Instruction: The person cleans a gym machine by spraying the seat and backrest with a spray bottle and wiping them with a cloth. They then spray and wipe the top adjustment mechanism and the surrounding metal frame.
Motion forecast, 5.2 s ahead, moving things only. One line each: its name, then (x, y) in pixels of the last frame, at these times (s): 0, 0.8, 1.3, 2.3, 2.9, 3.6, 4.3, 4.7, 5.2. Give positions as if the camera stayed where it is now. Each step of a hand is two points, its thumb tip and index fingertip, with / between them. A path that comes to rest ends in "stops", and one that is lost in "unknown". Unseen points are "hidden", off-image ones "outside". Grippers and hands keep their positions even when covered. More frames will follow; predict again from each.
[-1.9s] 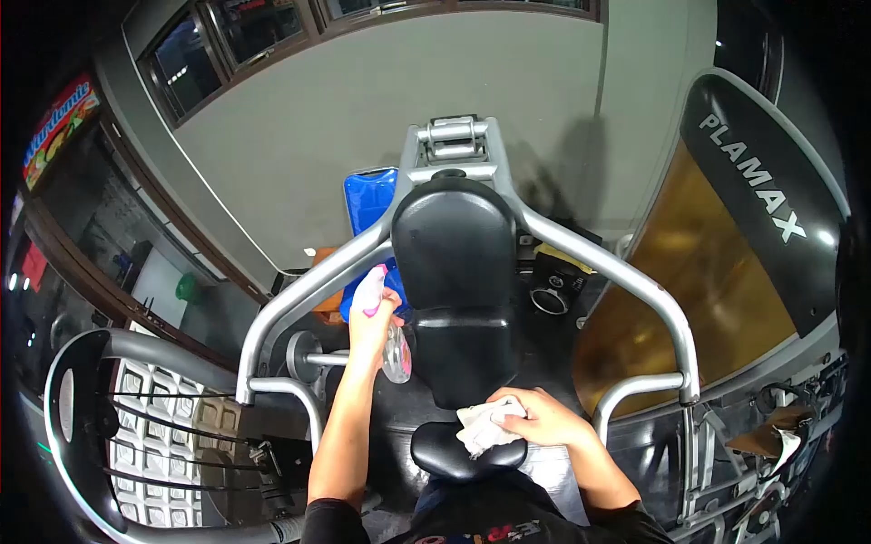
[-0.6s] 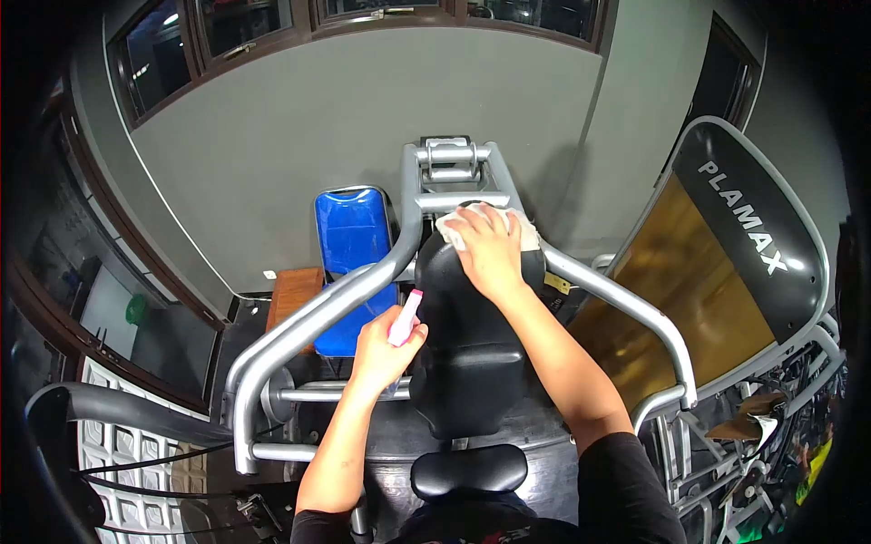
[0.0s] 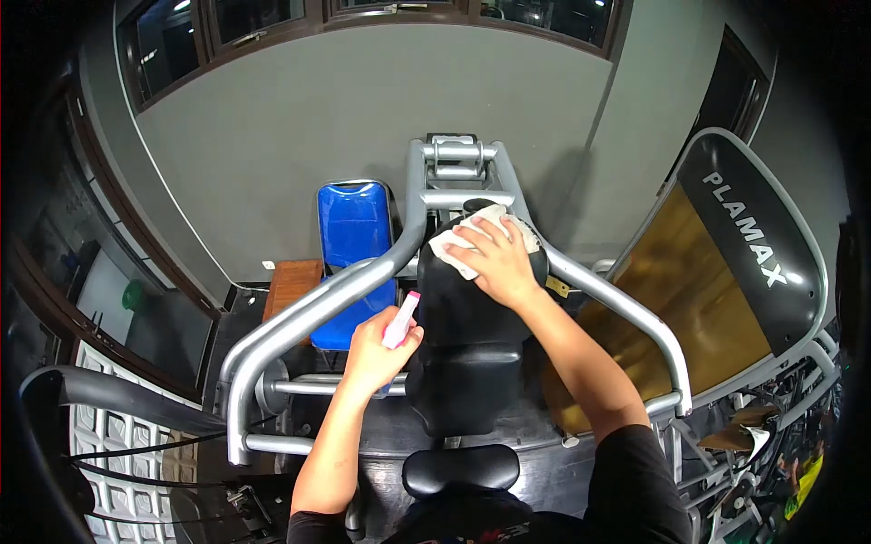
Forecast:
clear spray bottle with pink and white nozzle: (395, 337) (381, 331) (387, 354) (385, 354) (378, 349) (459, 306) (435, 333) (439, 339) (420, 343)
white cleaning cloth: (479, 239) (472, 223) (463, 206) (441, 249) (517, 354) (549, 362) (512, 237) (519, 231) (516, 212)
left hand: (420, 330)/(408, 328) (394, 336)/(378, 333) (392, 367)/(387, 359) (390, 368)/(385, 359) (400, 352)/(391, 346) (498, 289)/(486, 283) (462, 321)/(456, 321) (458, 341)/(448, 333) (436, 347)/(426, 339)
right hand: (474, 263)/(451, 246) (446, 236)/(440, 217) (433, 218)/(422, 203) (410, 289)/(409, 286) (531, 338)/(521, 328) (575, 348)/(567, 335) (501, 264)/(499, 229) (510, 257)/(509, 237) (522, 229)/(522, 213)

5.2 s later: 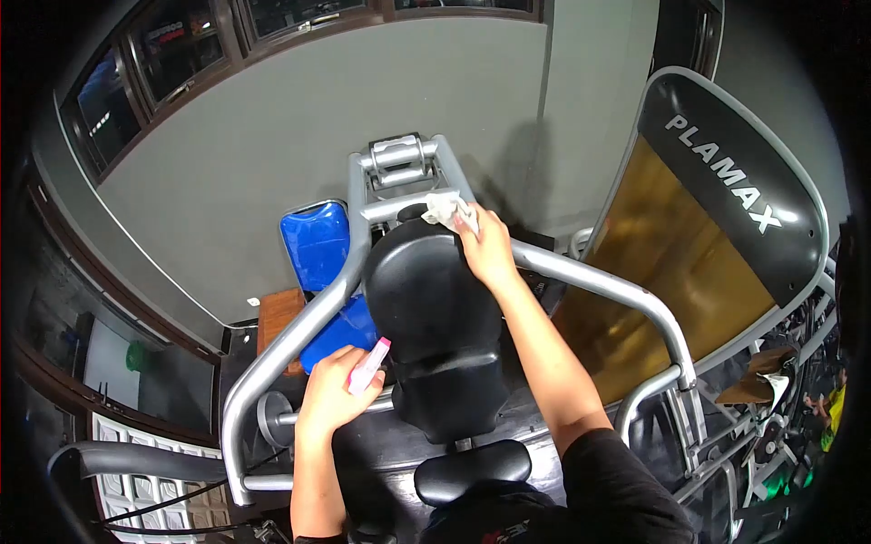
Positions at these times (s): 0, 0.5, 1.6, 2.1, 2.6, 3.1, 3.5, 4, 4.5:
clear spray bottle with pink and white nozzle: (363, 375) (394, 387) (387, 382) (388, 386) (395, 390) (395, 393) (406, 396) (406, 392) (378, 368)
white cleaning cloth: (449, 212) (519, 327) (486, 300) (480, 245) (480, 247) (482, 318) (447, 244) (521, 310) (523, 366)
left hand: (380, 377)/(371, 369) (410, 389)/(402, 375) (406, 385)/(391, 379) (405, 387)/(393, 379) (411, 395)/(399, 386) (412, 400)/(398, 389) (418, 408)/(407, 396) (420, 404)/(407, 392) (395, 369)/(375, 370)
right hand: (459, 230)/(457, 211) (531, 320)/(526, 310) (479, 323)/(480, 298) (484, 265)/(483, 236) (483, 264)/(482, 238) (479, 337)/(470, 315) (460, 261)/(445, 239) (522, 323)/(527, 297) (535, 353)/(535, 344)

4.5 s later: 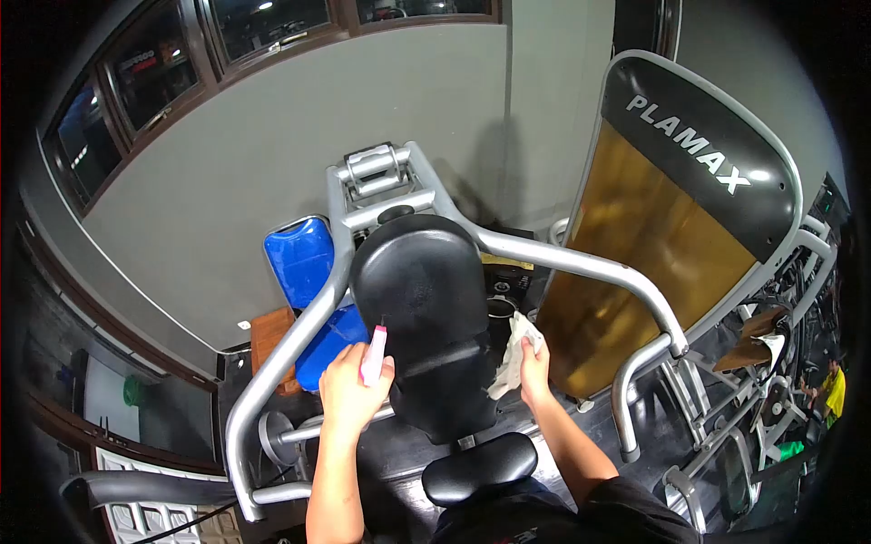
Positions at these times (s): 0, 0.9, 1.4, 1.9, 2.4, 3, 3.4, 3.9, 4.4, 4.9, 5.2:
clear spray bottle with pink and white nozzle: (373, 362) (356, 360) (362, 364) (360, 365) (419, 375) (449, 387) (445, 431) (447, 458) (438, 456) (453, 452) (448, 461)
white cleaning cloth: (514, 352) (417, 254) (418, 244) (479, 325) (505, 375) (513, 391) (484, 296) (465, 330) (443, 350) (461, 423) (449, 427)
left hand: (389, 360)/(371, 364) (371, 362)/(352, 365) (375, 368)/(356, 365) (373, 369)/(357, 364) (431, 381)/(418, 376) (463, 385)/(455, 385) (462, 425)/(456, 421) (466, 456)/(460, 451) (454, 454)/(449, 448) (473, 452)/(469, 431) (454, 452)/(450, 444)
right hand: (525, 338)/(523, 330) (427, 270)/(410, 253) (428, 263)/(410, 243) (480, 333)/(474, 316) (505, 366)/(503, 353) (514, 382)/(511, 372) (479, 306)/(487, 285) (473, 346)/(465, 331) (453, 355)/(440, 350) (472, 429)/(456, 416) (464, 423)/(457, 405)

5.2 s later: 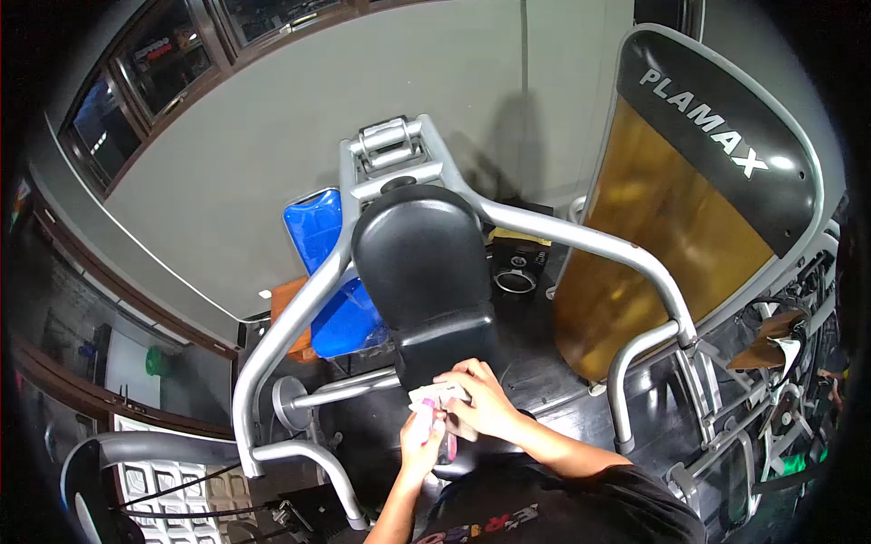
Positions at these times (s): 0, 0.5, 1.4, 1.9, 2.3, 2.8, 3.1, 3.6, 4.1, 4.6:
clear spray bottle with pink and white nozzle: (435, 430) (416, 433) (487, 418) (482, 391) (473, 377) (469, 369) (468, 359) (514, 371) (496, 375) (497, 369)
white cleaning cloth: (437, 396) (408, 403) (396, 431) (446, 432) (377, 425) (431, 435) (422, 430) (328, 312) (413, 332) (351, 242)
left hand: (441, 422)/(439, 413) (419, 424)/(396, 402) (373, 423)/(367, 410) (400, 430)/(428, 414) (324, 429)/(355, 388) (374, 435)/(415, 405) (393, 429)/(413, 413) (346, 306)/(329, 290) (431, 350)/(424, 317) (378, 242)/(346, 218)
right hand: (450, 392)/(444, 374) (435, 463)/(419, 420) (473, 411)/(465, 386) (462, 385)/(459, 368) (453, 368)/(450, 348) (438, 346)/(447, 346) (433, 339)/(448, 338) (483, 377)/(487, 360) (491, 385)/(488, 369) (493, 381)/(495, 365)

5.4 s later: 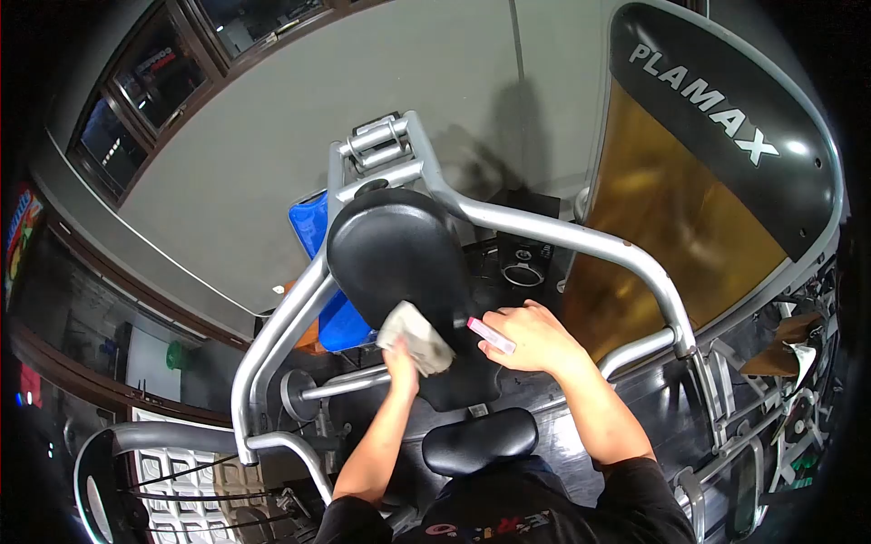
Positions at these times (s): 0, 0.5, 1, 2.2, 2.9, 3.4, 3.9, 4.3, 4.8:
clear spray bottle with pink and white nozzle: (494, 337) (493, 345) (501, 333) (498, 340) (500, 342) (494, 355) (497, 299) (516, 279) (547, 266)
white cleaning cloth: (415, 339) (379, 199) (472, 275) (466, 308) (466, 372) (297, 286) (281, 231) (365, 186) (464, 259)
left hand: (401, 331)/(404, 321) (391, 206)/(392, 178) (482, 299)/(476, 295) (454, 315)/(461, 308) (456, 360)/(459, 351) (299, 287)/(294, 277) (259, 224)/(269, 213) (379, 196)/(374, 189) (470, 283)/(466, 279)
right hand: (488, 346)/(500, 335) (486, 354)/(495, 341) (503, 341)/(507, 332) (492, 352)/(495, 335) (493, 352)/(500, 337) (467, 358)/(481, 345) (461, 232)/(460, 240) (474, 233)/(475, 234) (514, 248)/(518, 240)

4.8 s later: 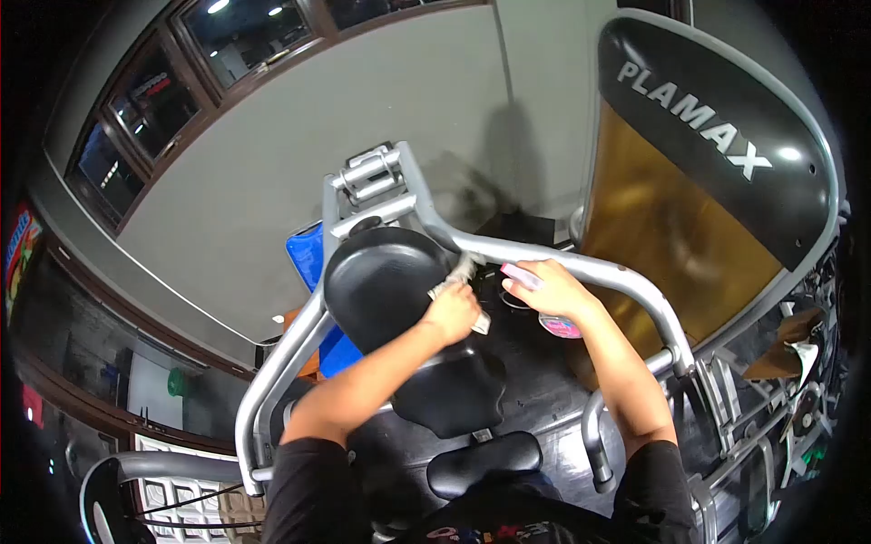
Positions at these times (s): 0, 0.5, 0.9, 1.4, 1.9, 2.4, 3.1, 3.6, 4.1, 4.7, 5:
clear spray bottle with pink and white nozzle: (542, 299) (535, 295) (533, 295) (529, 303) (526, 426) (492, 440) (475, 450) (515, 404) (532, 371) stops
white cleaning cloth: (460, 292) (501, 345) (318, 228) (391, 275) (419, 393) (411, 434) (387, 437) (392, 377) (432, 363) (483, 362) (412, 400)
left hand: (466, 316)/(463, 312) (488, 347)/(491, 337) (319, 239)/(311, 222) (412, 295)/(415, 263) (428, 397)/(434, 385) (390, 432)/(402, 421) (372, 436)/(378, 424) (417, 375)/(401, 365) (439, 374)/(439, 353) (492, 383)/(501, 364) (417, 417)/(422, 397)
right hand: (508, 284)/(512, 274) (508, 290)/(510, 280) (506, 288)/(516, 284) (498, 295)/(507, 287) (514, 412)/(511, 401) (466, 415)/(479, 417) (448, 434)/(461, 431) (494, 410)/(514, 403) (512, 378)/(529, 371) stops

